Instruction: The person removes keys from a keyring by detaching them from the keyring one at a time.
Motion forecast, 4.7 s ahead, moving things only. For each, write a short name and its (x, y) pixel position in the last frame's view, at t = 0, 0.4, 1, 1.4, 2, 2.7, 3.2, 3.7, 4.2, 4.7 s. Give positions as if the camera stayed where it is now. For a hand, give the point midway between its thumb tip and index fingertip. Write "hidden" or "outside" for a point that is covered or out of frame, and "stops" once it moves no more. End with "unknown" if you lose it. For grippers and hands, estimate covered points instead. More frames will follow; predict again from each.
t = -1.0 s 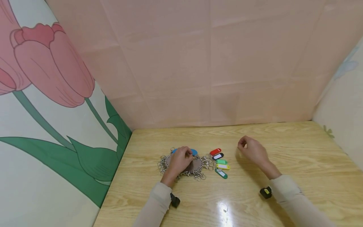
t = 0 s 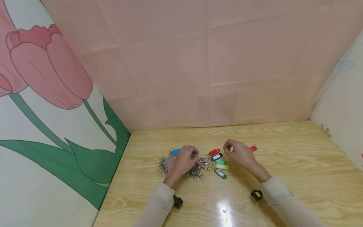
left hand: (205, 154) (208, 154) (211, 154) (211, 154) (212, 155) (212, 155) (212, 156) (214, 156) (212, 153) (212, 152)
right hand: (232, 150) (226, 152) (219, 152) (217, 154) stops

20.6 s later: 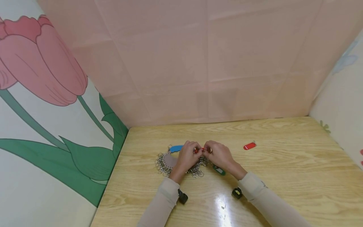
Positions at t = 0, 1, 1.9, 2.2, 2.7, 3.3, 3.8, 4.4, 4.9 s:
red key tag: (201, 150) (204, 151) (204, 152) (205, 152) (207, 151) (210, 149) (212, 147) (217, 146) (220, 146)
right hand: (211, 152) (212, 151) (213, 149) (214, 147) (215, 145) (218, 144) (221, 143) (226, 143) (230, 142)

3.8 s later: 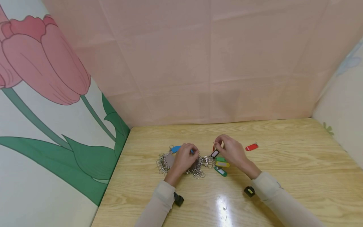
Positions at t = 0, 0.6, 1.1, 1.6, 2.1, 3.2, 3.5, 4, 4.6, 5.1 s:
red key tag: (214, 148) (218, 147) (222, 146) (225, 145) (228, 144) (234, 142) (238, 142) (242, 142) (245, 143) (247, 144)
right hand: (223, 144) (227, 144) (232, 143) (235, 141) (238, 139) (244, 138) (248, 138) (252, 138) (257, 140) (262, 141)

